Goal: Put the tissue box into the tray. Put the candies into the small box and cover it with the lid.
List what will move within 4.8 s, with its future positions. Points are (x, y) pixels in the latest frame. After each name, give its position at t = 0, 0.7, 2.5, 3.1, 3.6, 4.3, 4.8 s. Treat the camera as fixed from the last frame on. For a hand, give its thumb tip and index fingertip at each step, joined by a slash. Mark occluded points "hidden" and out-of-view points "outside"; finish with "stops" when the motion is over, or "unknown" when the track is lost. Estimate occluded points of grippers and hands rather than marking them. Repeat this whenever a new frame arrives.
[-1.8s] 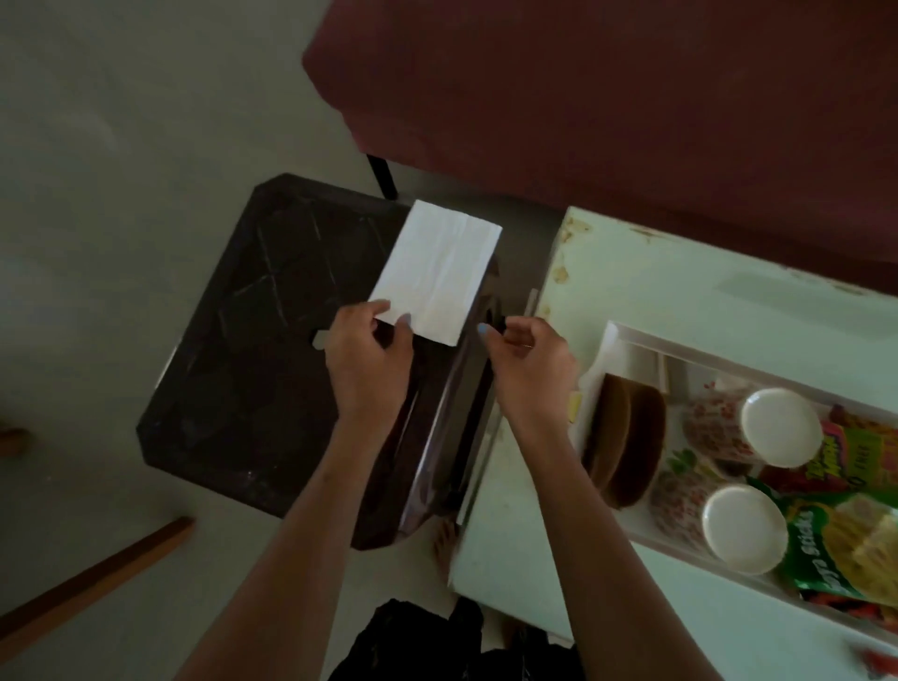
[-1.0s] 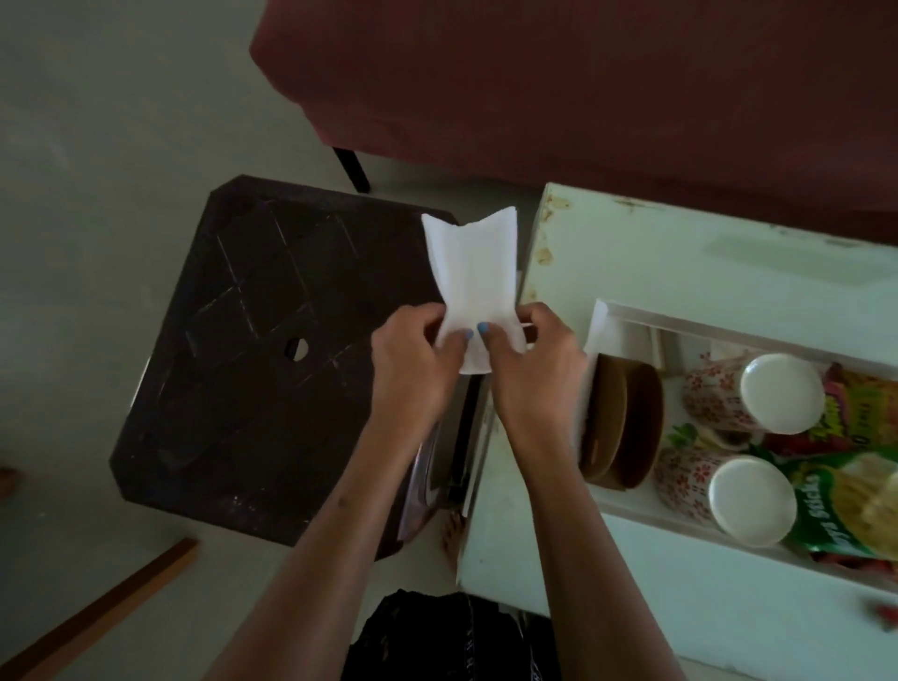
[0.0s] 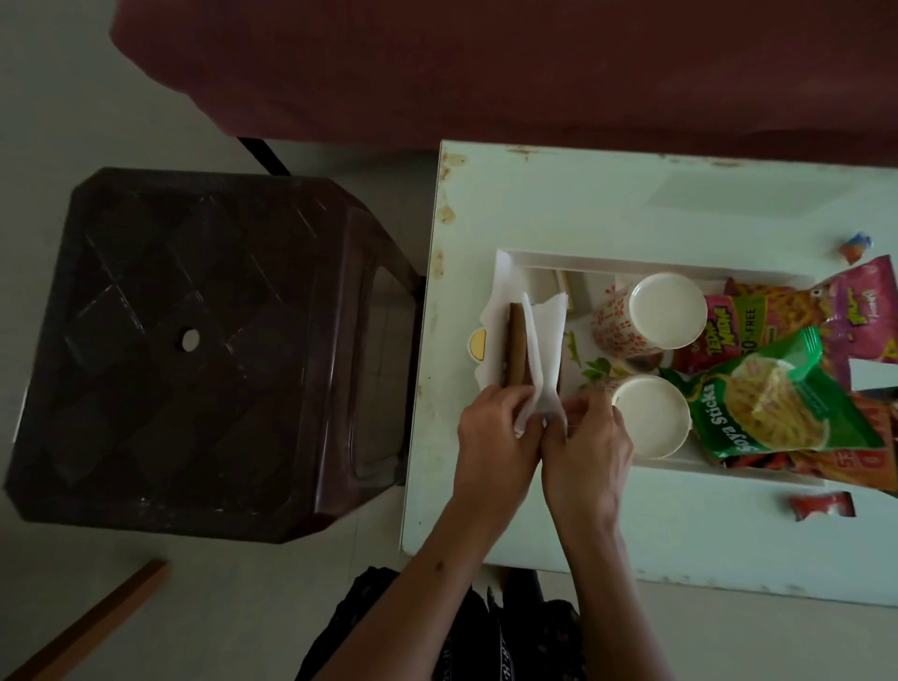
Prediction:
white folded tissues: (544, 359) (536, 363) (717, 391) stops
white tray with mugs and snacks: (657, 368) (657, 368) (639, 375) (799, 381) (897, 395) (872, 395) (883, 399)
left hand: (548, 405)/(539, 388) (530, 425)/(523, 423) (488, 353)/(477, 336) (647, 368)/(654, 353) (686, 376)/(678, 357) (675, 377)/(656, 359) outside
right hand: (562, 414)/(565, 406) (550, 421)/(546, 412) unknown

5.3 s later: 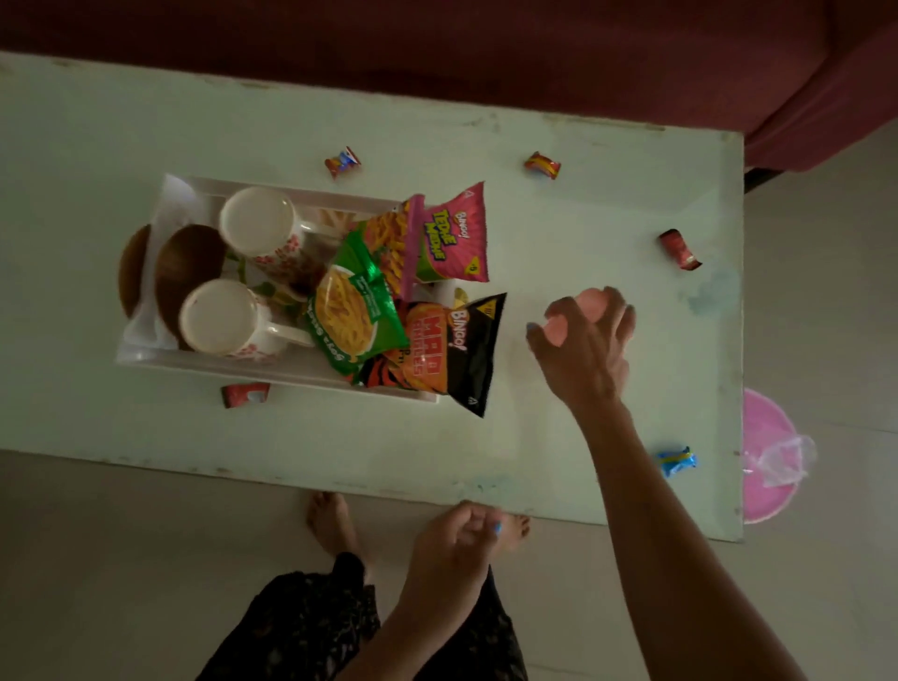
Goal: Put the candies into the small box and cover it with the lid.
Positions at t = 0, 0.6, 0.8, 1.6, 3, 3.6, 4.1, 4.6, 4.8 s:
pink lid: (578, 315) (588, 423) (599, 419) (631, 349) stops
small clear plastic box: (578, 323) (562, 443) (545, 433) (554, 417) (556, 408) stops
red wrapped candy: (246, 395) (246, 395) (246, 395) (246, 395) (306, 421) (434, 411) (545, 402) stops
blue wrapped candy: (676, 461) (676, 461) (676, 461) (676, 461) hidden (566, 407) stops
dark red wrapped candy: (679, 250) (679, 250) (679, 250) (679, 250) (679, 250) (679, 250) (672, 246) (617, 264) (615, 264)
orange-gold wrapped candy: (542, 166) (542, 166) (542, 166) (542, 166) (542, 166) (542, 166) (542, 166) (554, 169) (554, 203)
left hand: (504, 511)/(509, 518) (550, 413)/(553, 427) (523, 414)/(543, 431) (515, 419)/(538, 434) (316, 434)/(319, 422) (572, 412)/(555, 397) (578, 316)/(577, 309) (542, 199)/(557, 163) (536, 203)/(556, 149)
right hand: (533, 333)/(548, 322) (542, 438)/(548, 392) (566, 425)/(557, 378) (588, 395)/(586, 366) (621, 462)/(621, 448) (571, 427)/(567, 390) (661, 280)/(669, 241) (601, 299)/(620, 261) (601, 303)/(622, 262)

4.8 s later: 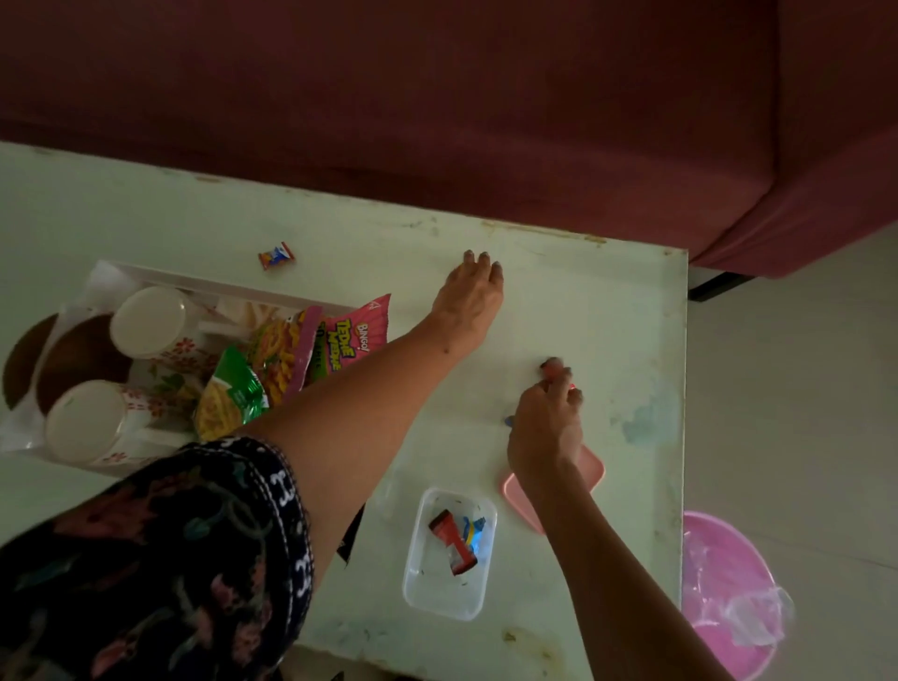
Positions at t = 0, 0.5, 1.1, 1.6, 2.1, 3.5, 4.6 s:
pink lid: (550, 487) (550, 487) (550, 487) (550, 487) (550, 487) (552, 475) (450, 546)
dark red wrapped candy: (556, 374) (545, 367) (542, 366) (466, 519) (455, 531) (455, 531) hidden
orange-gold wrapped candy: (483, 313) (470, 416) (453, 556) (444, 560) (444, 560) (444, 560) hidden
blue and orange wrapped candy: (275, 256) (275, 256) (275, 256) (275, 256) (281, 247) (451, 579) hidden
left hand: (464, 310)/(487, 258) (476, 367)/(471, 356) (456, 546)/(446, 522) (298, 449)/(304, 432) (272, 250)/(276, 236) (432, 591)/(439, 546) (405, 564)/(414, 524)
right hand: (529, 421)/(556, 376) (536, 419)/(546, 384) (511, 415)/(540, 374) (447, 538)/(433, 543) (450, 516)/(461, 509) (523, 470)/(615, 481) (408, 581)/(481, 519)

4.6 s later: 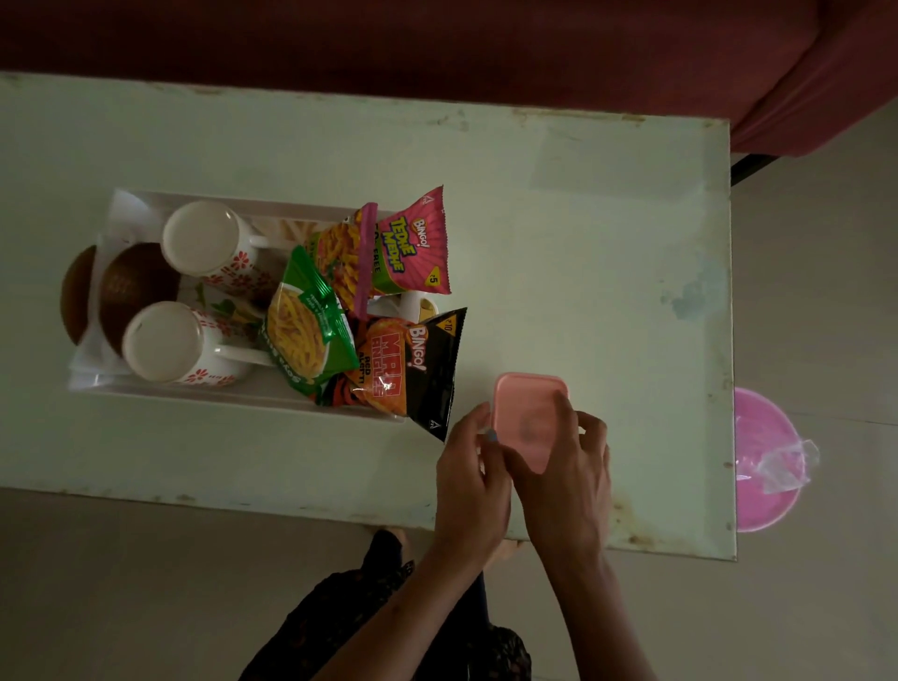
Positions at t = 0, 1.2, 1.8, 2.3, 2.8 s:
pink lid: (530, 418) (518, 460) (520, 449) (492, 329) (484, 329)
small clear plastic box: (528, 430) (516, 466) (518, 454) (491, 334) (484, 334)
left hand: (495, 435)/(495, 403) (503, 504)/(480, 398) (494, 504)/(462, 427) (431, 547)/(440, 521) (397, 540)/(406, 518)
right hand: (494, 453)/(553, 395) (531, 523)/(551, 410) (552, 467)/(557, 428) (512, 357)/(522, 324) (501, 398)/(501, 397)

